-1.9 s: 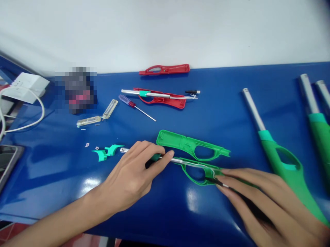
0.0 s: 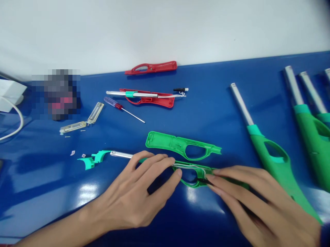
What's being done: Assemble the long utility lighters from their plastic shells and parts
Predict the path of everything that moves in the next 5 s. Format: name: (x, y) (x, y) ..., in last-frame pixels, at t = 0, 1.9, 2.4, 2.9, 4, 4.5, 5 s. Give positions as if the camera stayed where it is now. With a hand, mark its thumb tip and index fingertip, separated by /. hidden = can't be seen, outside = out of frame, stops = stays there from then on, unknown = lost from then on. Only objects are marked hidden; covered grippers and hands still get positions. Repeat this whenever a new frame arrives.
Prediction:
green lighter shell half: (202, 174) (200, 176) (199, 176) (199, 175) (198, 181) stops
left hand: (162, 180)/(177, 175) (171, 183)/(180, 173) (171, 182)/(180, 171) (171, 183)/(179, 171) (172, 184)/(179, 172) (171, 183)/(179, 172) (190, 184)/(190, 180)
right hand: (224, 180)/(208, 182) (224, 185)/(210, 192) unknown

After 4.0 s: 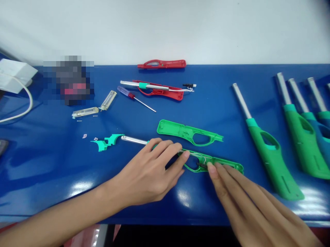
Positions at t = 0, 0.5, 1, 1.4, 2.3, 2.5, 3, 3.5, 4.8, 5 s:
left hand: (182, 164)/(187, 155) (181, 164)/(188, 156) (198, 165)/(197, 163) (191, 159)/(196, 166) (185, 160)/(195, 164) (187, 160)/(195, 163) (185, 159)/(192, 166) (180, 160)/(193, 163) (188, 167)/(198, 168) (190, 163)/(199, 157)

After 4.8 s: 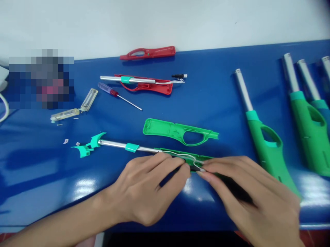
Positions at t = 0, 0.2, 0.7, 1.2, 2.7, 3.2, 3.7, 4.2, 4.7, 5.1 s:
metal lighter tube with teal collar and wired igniter: (144, 149) (141, 147) (140, 146) (140, 149) (139, 150) (136, 152) (135, 153) stops
left hand: (175, 171)/(188, 171) (179, 165)/(187, 160) (183, 160)/(183, 161) (188, 163)/(183, 164) (151, 149)/(160, 149) (148, 151)/(150, 155) (140, 151)/(156, 151) (124, 153)/(156, 148) (134, 149)/(161, 135) (140, 150)/(158, 140)
right hand: (206, 165)/(203, 174) (210, 165)/(205, 174) (213, 164)/(205, 175) (207, 166)/(205, 165) (211, 164)/(208, 167) (212, 164)/(209, 167) (210, 165)/(207, 167) (209, 165)/(205, 167) (206, 166)/(205, 166) (204, 165)/(203, 164)

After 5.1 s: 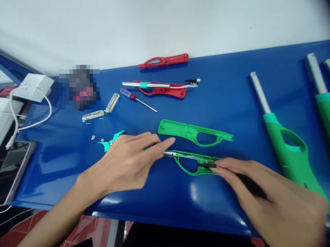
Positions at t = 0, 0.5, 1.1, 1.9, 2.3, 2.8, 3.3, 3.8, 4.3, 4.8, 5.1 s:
metal lighter tube with teal collar and wired igniter: (151, 150) (148, 149) (147, 149) (151, 160) (151, 160) (152, 159) (153, 157) (155, 160) stops
green lighter shell half: (206, 162) (207, 163) (207, 164) (209, 166) (208, 167) (207, 166) (207, 166) (208, 167) (209, 167) (209, 166) (213, 167)
left hand: (157, 147)/(174, 139) (157, 149)/(168, 150) (161, 150)/(168, 152) (162, 159)/(169, 161) (168, 158)/(170, 162) (169, 156)/(171, 162) (161, 154)/(169, 159) (161, 162)/(172, 169) (176, 168)/(174, 171) (192, 174)/(191, 172) (210, 177)/(198, 172)
right hand: (218, 166)/(217, 165) (223, 168)/(219, 170) (226, 173)/(217, 176) (222, 205)/(224, 197) (228, 203)/(225, 190) (239, 196)/(215, 187) (223, 210)/(224, 196) (221, 187)/(218, 183) (226, 172)/(216, 177) (227, 173)/(219, 181) (227, 172)/(221, 181)

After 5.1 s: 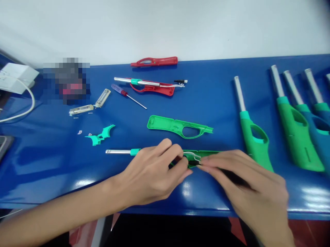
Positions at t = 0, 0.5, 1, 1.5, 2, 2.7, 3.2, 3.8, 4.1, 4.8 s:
metal lighter tube with teal collar and wired igniter: (140, 152) (140, 152) (137, 154) (137, 155) (136, 156) (135, 156) (134, 155) (134, 155) (135, 155) (137, 157)
left hand: (191, 164)/(182, 162) (186, 160)/(183, 164) (188, 156)/(186, 159) (180, 154)/(188, 161) (178, 156)/(186, 161) (188, 160)/(187, 160) (179, 152)/(187, 155) (185, 156)/(187, 154) (186, 157)/(189, 156) (190, 159)/(188, 160)
right hand: (206, 160)/(201, 168) (208, 160)/(202, 169) (206, 157)/(201, 168) (201, 160)/(200, 162) (202, 158)/(198, 162) (203, 159)/(199, 162) (201, 160)/(197, 162) (200, 159)/(199, 164) (205, 159)/(200, 167) (209, 156)/(203, 161)

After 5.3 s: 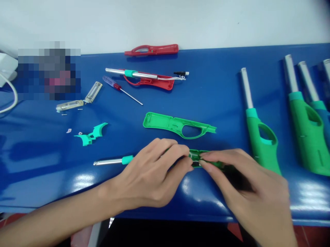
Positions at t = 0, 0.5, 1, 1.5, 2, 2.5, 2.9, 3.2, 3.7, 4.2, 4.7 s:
left hand: (188, 163)/(189, 163) (188, 161)/(188, 161) (190, 162)/(186, 161) (190, 161)/(184, 162) (187, 160)/(184, 162) (181, 156)/(183, 162) (182, 156)/(182, 163) (179, 154)/(182, 159) (176, 152)/(179, 158) (175, 152)/(179, 159) (176, 153)/(178, 161)
right hand: (204, 159)/(201, 163) (204, 159)/(201, 161) (205, 159)/(201, 165) (204, 158)/(200, 165) (203, 159)/(201, 165) (204, 158)/(201, 165) (203, 157)/(200, 164) (202, 155)/(199, 162) (197, 160)/(192, 165) (200, 158)/(194, 164) (191, 171)/(191, 166)

